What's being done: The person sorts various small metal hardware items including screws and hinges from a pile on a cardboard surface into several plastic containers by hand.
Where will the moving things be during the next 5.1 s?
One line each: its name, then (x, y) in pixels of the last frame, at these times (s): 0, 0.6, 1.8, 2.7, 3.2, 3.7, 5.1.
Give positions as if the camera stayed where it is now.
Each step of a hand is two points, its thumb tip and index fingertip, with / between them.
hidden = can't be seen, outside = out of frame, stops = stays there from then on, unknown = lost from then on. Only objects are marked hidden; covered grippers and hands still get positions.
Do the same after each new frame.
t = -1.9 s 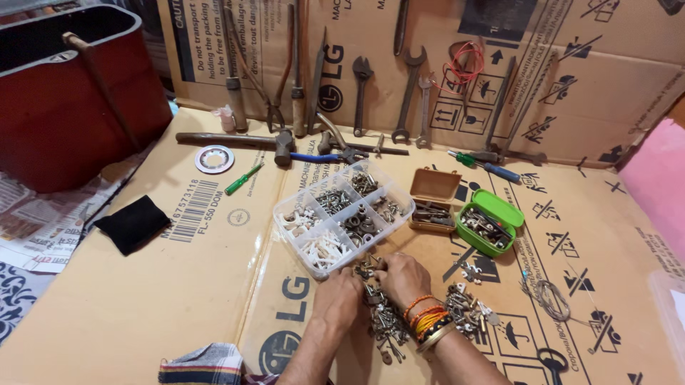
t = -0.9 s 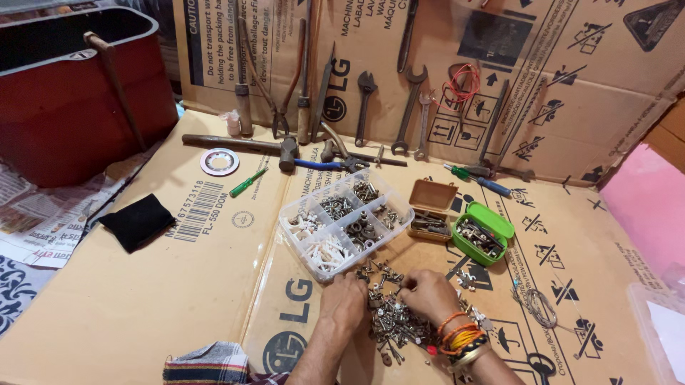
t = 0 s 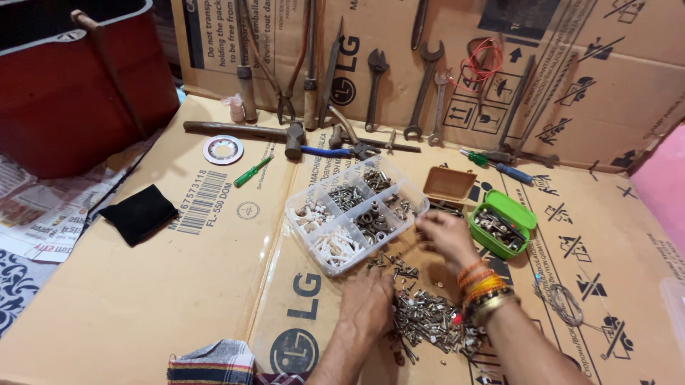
small metal fastener: (416, 219) (407, 188) hidden hidden hidden hidden hidden
small metal fastener: hidden hidden (411, 279) (411, 202) hidden hidden hidden
left hand: (380, 286)/(381, 285) (383, 290)/(384, 287) (379, 295)/(380, 292) (380, 293)/(385, 289) (384, 294)/(386, 289) (393, 316)/(396, 294) (401, 319)/(400, 295)
right hand: (420, 222)/(417, 223) (406, 186)/(409, 185) (413, 282)/(414, 275) (415, 205)/(417, 201) (418, 283)/(420, 268) (435, 341)/(432, 322) (445, 314)/(440, 307)

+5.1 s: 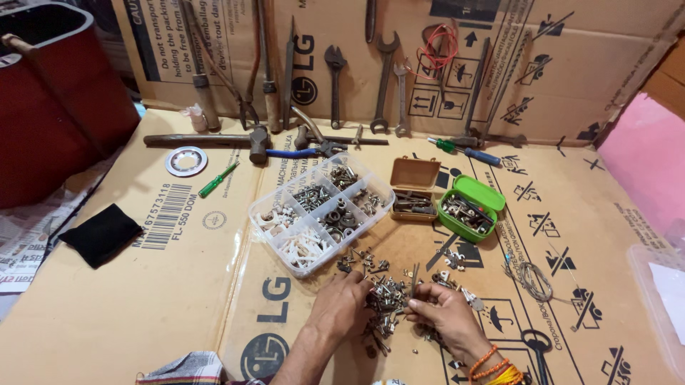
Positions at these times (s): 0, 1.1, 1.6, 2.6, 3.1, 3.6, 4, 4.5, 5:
thin flat metal strip: (414, 281) (475, 220) hidden hidden hidden hidden hidden hidden hidden
small metal bolt: hidden hidden (454, 281) (386, 205) (338, 169) hidden hidden hidden hidden
left hand: (370, 311)/(368, 287) (366, 310)/(365, 286) (365, 310)/(368, 286) (367, 308)/(371, 292) (370, 302)/(373, 291) (356, 298)/(360, 287) (354, 291)/(360, 284) (355, 300)/(359, 289) (359, 291)/(362, 280)
right hand: (413, 300)/(409, 294) (477, 228)/(474, 221) (455, 283)/(457, 275) (390, 207)/(389, 201) (339, 172)/(344, 168) (410, 248)/(409, 244) (396, 298)/(398, 286) (407, 286)/(406, 277) (348, 207)/(343, 202)

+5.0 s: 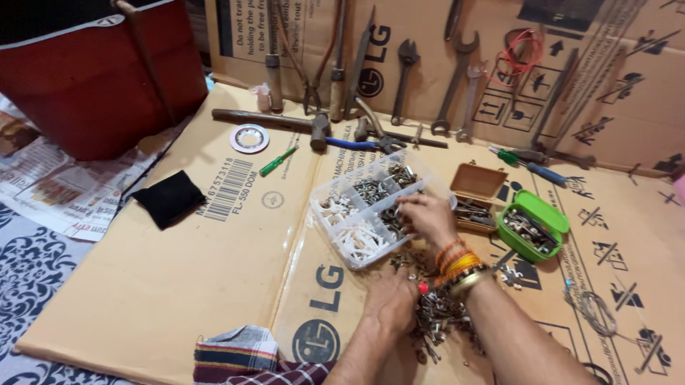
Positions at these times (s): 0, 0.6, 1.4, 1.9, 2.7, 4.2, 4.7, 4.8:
small silver metal fitting: hidden hidden hidden hidden (447, 295) (520, 224) hidden hidden
right hand: (403, 206)/(398, 201) (424, 241)/(422, 229) (436, 302)/(441, 290) (443, 313)/(445, 303) (466, 292)/(456, 278) (525, 229)/(526, 223) (474, 299)/(478, 290) (473, 292)/(475, 289)

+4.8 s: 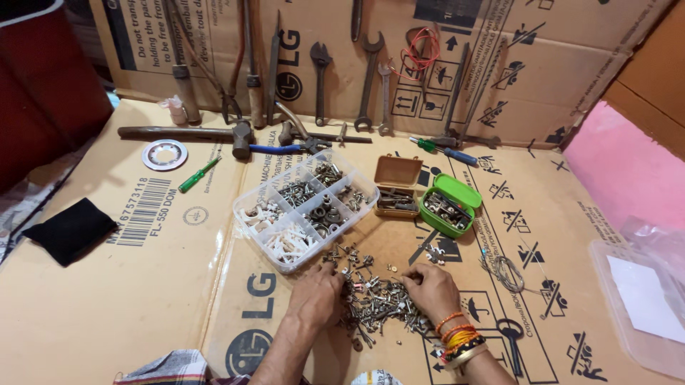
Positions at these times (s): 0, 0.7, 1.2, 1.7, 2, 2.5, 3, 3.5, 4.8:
small silver screw: (405, 278) (392, 266) (383, 257) (298, 211) (294, 195) hidden hidden hidden hidden
left hand: (333, 283)/(334, 278) (331, 291)/(336, 285) (332, 294)/(335, 284) (339, 285)/(338, 279) (338, 286)/(339, 280) (333, 298)/(327, 283) (319, 282)/(323, 281) stops
right hand: (402, 276)/(404, 272) (404, 274)/(407, 274) (387, 253)/(387, 259) (302, 209)/(300, 208) (298, 199)/(297, 192) (368, 299)/(367, 292) (344, 287)/(345, 283) (442, 240)/(442, 239) (396, 271)/(398, 268)

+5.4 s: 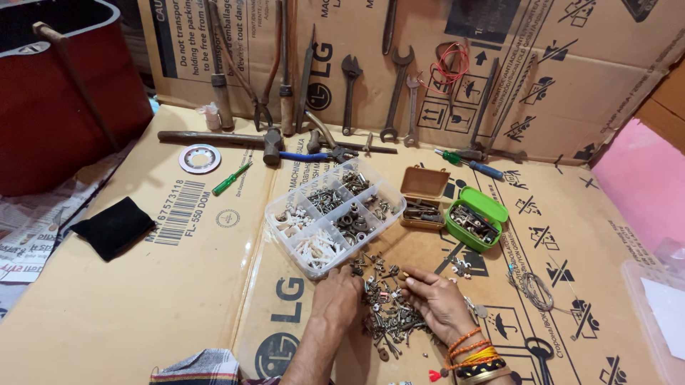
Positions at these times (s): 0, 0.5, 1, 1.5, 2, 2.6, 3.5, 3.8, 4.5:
small brass piece: (405, 276) (412, 273) (482, 255) (484, 238) hidden hidden hidden hidden hidden
left hand: (346, 291)/(350, 288) (348, 291)/(352, 289) (355, 298)/(355, 291) (354, 297)/(356, 289) (355, 294)/(358, 285) (350, 295)/(355, 291) (354, 289)/(356, 287) (354, 290)/(355, 288) (370, 310)/(360, 288)
right hand: (411, 280)/(403, 269) (420, 270)/(414, 268) (487, 251)/(486, 250) (483, 239)/(480, 233) (441, 285)/(443, 280) (425, 260)/(427, 258) (420, 235)/(418, 232) (462, 298)/(461, 291) (471, 284)/(481, 265)

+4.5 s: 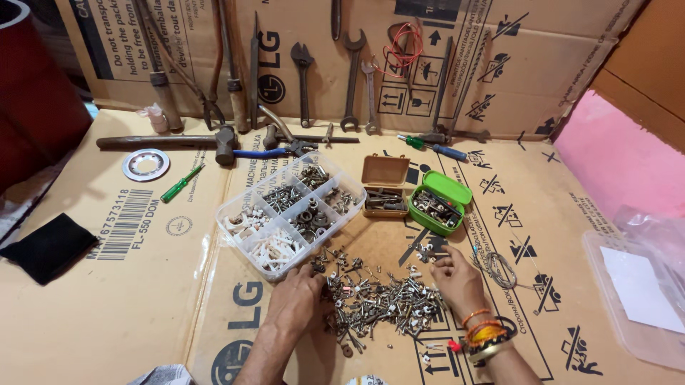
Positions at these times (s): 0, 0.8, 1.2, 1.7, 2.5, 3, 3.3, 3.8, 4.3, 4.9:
small metal nut: hidden (425, 258) (391, 242) (326, 203) (320, 200) (305, 198) hidden hidden hidden hidden
left hand: (329, 307)/(319, 285) (316, 288)/(318, 286) (317, 292)/(320, 288) (321, 293)/(324, 287) (323, 293)/(323, 289) (322, 297)/(323, 288) (320, 295)/(322, 285) (317, 294)/(323, 286) (341, 351)/(338, 292) (330, 296)/(336, 282)
right hand: (433, 268)/(443, 248) (430, 256)/(431, 252) (394, 243)/(394, 239) (331, 203)/(328, 200) (326, 198)/(324, 198) (307, 197)/(307, 194) (286, 193)/(283, 187) (408, 283)/(409, 273) (420, 310)/(421, 299) (404, 291)/(403, 283)

